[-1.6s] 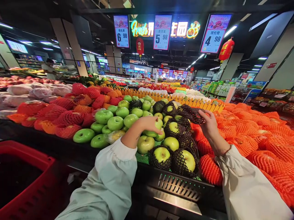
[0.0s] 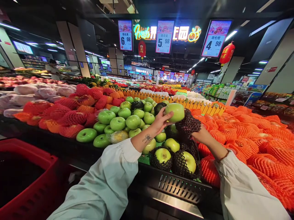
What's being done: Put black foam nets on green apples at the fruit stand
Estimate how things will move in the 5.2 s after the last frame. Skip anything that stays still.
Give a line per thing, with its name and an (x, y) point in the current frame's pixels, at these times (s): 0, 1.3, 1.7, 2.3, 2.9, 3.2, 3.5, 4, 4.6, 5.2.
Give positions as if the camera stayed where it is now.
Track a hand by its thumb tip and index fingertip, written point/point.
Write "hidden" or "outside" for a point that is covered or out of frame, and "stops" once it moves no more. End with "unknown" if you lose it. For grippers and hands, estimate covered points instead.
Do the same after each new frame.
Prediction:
green apple: (175, 112) (178, 118) (181, 123) (186, 121) (189, 119) (188, 120) (185, 121) (185, 121) (188, 119) (188, 119)
black foam net: hidden (184, 120) (187, 123) (189, 121) (190, 119) (189, 120) (184, 120) (183, 119) (188, 118) (188, 120)
left hand: (175, 112)/(172, 108) (175, 117)/(176, 114) (181, 121)/(180, 117) (182, 125)/(176, 123) (182, 125)/(175, 122) (181, 124)/(172, 117) (180, 122)/(174, 116) (180, 124)/(170, 117) (180, 127)/(173, 119) (179, 131)/(170, 127)

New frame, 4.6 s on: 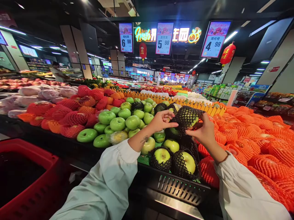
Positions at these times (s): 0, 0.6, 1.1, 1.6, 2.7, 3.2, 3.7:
green apple: (187, 119) (187, 119) (192, 116) (188, 118) (155, 108) (161, 112) (162, 111)
black foam net: (187, 119) (187, 120) (192, 116) (188, 118) (157, 108) (162, 112) (162, 111)
left hand: (179, 127)/(172, 120) (178, 131)/(169, 127) (179, 132)/(175, 128) (176, 125)/(172, 115) (162, 112)/(151, 102) (166, 119)/(162, 108) (167, 119)/(162, 108)
right hand: (182, 129)/(195, 120) (184, 129)/(192, 118) (192, 123)/(196, 114) (189, 124)/(192, 117) (191, 117)/(190, 115) (191, 117)/(191, 115) (208, 111)/(208, 109)

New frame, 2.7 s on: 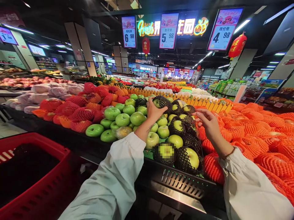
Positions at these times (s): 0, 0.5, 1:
green apple: (159, 105) (165, 108) (166, 108)
black foam net: (161, 104) (166, 108) (166, 108)
left hand: (166, 108)/(155, 99) (170, 115)/(166, 104) (171, 116)/(166, 105)
right hand: (196, 113)/(195, 112) (196, 113)/(196, 111) (214, 107)/(214, 105)

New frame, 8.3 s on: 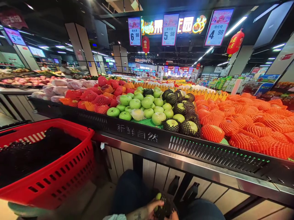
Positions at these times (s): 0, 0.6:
black foam net: (164, 208) (160, 202)
left hand: (162, 203)/(162, 202) (158, 188)/(162, 199)

